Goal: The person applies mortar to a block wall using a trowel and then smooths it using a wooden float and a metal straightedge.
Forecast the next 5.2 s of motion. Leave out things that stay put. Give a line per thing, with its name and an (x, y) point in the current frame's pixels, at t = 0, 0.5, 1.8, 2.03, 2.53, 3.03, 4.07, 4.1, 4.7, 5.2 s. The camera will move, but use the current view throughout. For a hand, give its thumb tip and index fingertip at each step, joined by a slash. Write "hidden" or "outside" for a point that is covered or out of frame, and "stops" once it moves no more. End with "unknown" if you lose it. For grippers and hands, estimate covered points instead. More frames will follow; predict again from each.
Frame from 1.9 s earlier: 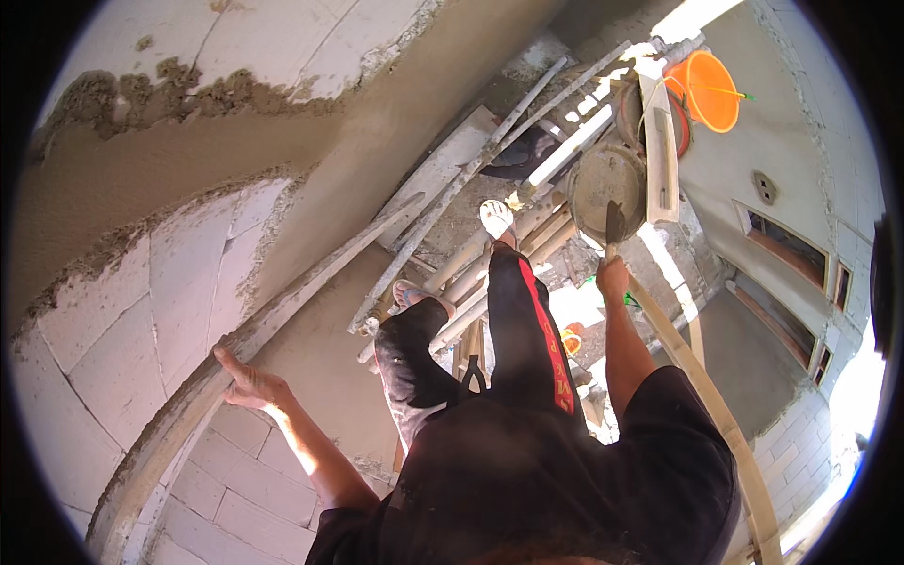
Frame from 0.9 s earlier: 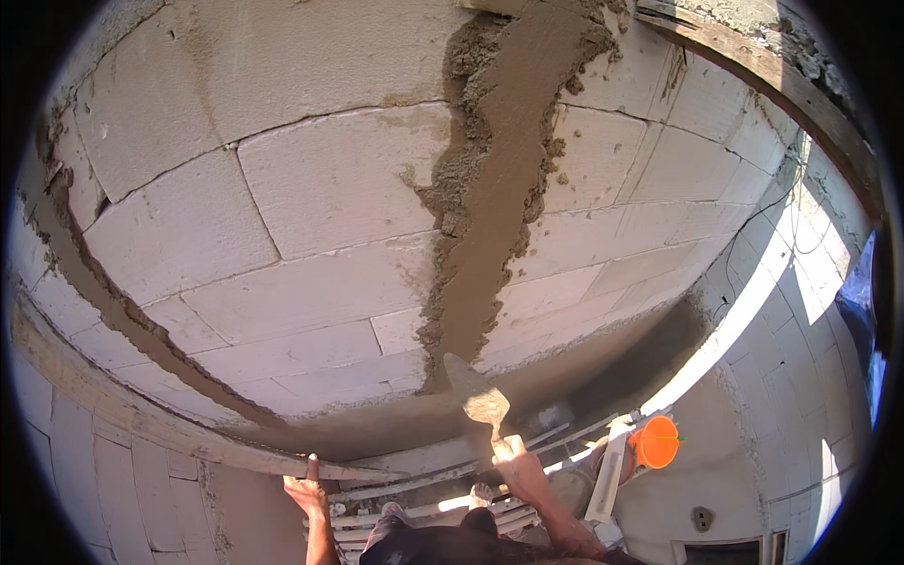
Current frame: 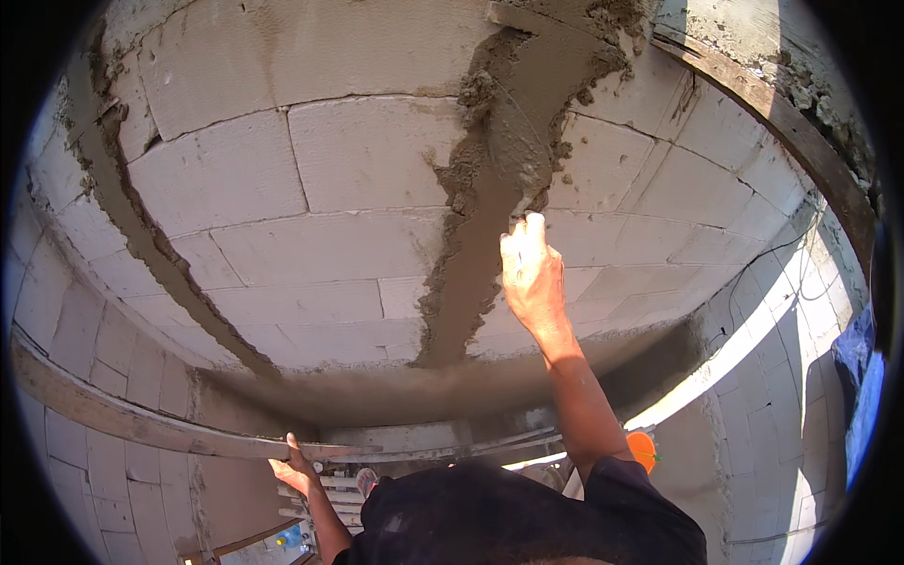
steel trowel: (520, 153) (521, 195) (490, 265) (467, 311) (477, 303) (478, 342) (466, 321) (462, 328) (452, 365) (438, 367)
long metal straightedge: (247, 446) (247, 464) (255, 472) (256, 482) (247, 500) (270, 466) (315, 414) (317, 413) (332, 408) (335, 410)
left hand: (288, 435)/(280, 440) (283, 447)/(276, 452) (287, 455)/(280, 459) (282, 460)/(278, 463) (270, 472)/(263, 476) (288, 449)/(280, 448) (324, 402)/(317, 400) (327, 401)/(321, 398) (346, 405)/(338, 403) (354, 406)/(344, 403)
right hand: (511, 242)/(523, 226) (516, 270)/(528, 255) (490, 325)/(504, 305) (479, 363)/(489, 343) (473, 357)/(484, 341) (466, 378)/(475, 370) (455, 371)/(465, 361) (454, 376)/(464, 366) (450, 388)/(457, 381) (445, 390)/(451, 384)

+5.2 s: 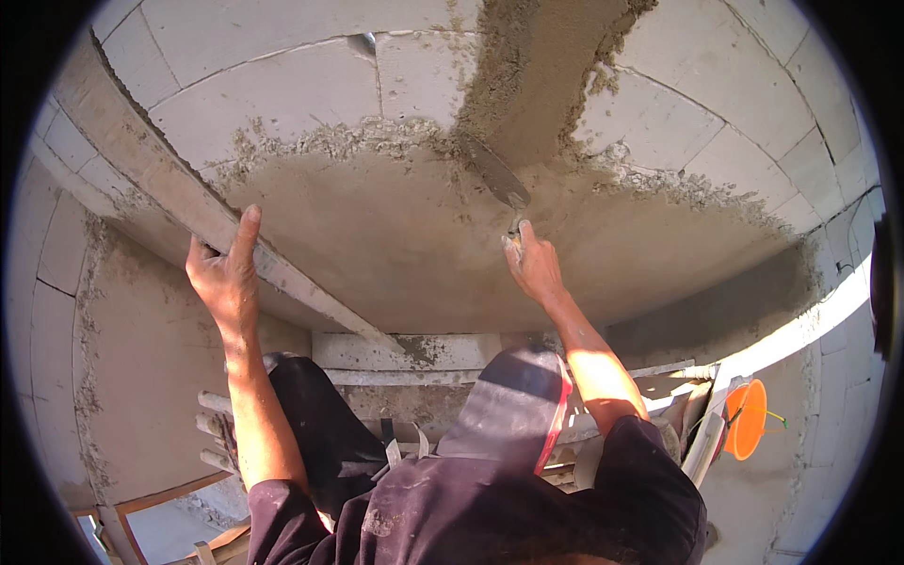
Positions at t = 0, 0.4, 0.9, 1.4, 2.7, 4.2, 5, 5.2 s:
steel trowel: (500, 179) (503, 184) (638, 140) hidden hidden hidden outside outside
long metal straightedge: (205, 219) (219, 201) (60, 160) hidden hidden hidden hidden hidden
left hand: (256, 208)/(240, 206) (269, 202)/(256, 199) (134, 153)/(133, 167) unknown
right hand: (510, 232)/(524, 222) (506, 249)/(520, 235) (649, 234)/(639, 242) unknown

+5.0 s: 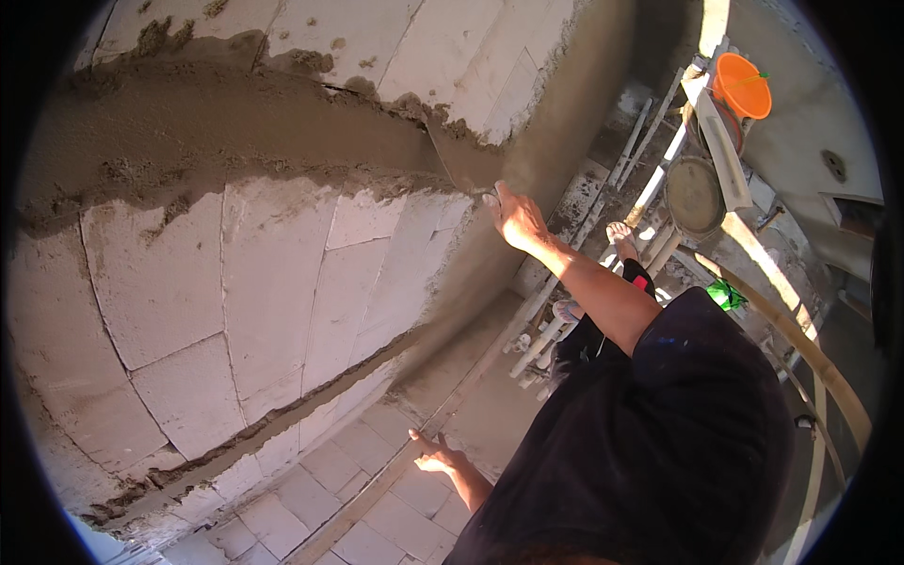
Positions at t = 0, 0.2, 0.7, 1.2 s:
steel trowel: (460, 158) (401, 149) (404, 163) (432, 153)
long metal straightedge: (394, 470) (392, 460) (409, 445) (429, 385)
left hand: (412, 431)/(416, 437) (410, 425)/(412, 430) (421, 412)/(423, 417) (439, 361)/(457, 385)
right hand: (481, 198)/(493, 192) (453, 197)/(465, 189) (461, 202)/(469, 191) (481, 187)/(487, 178)

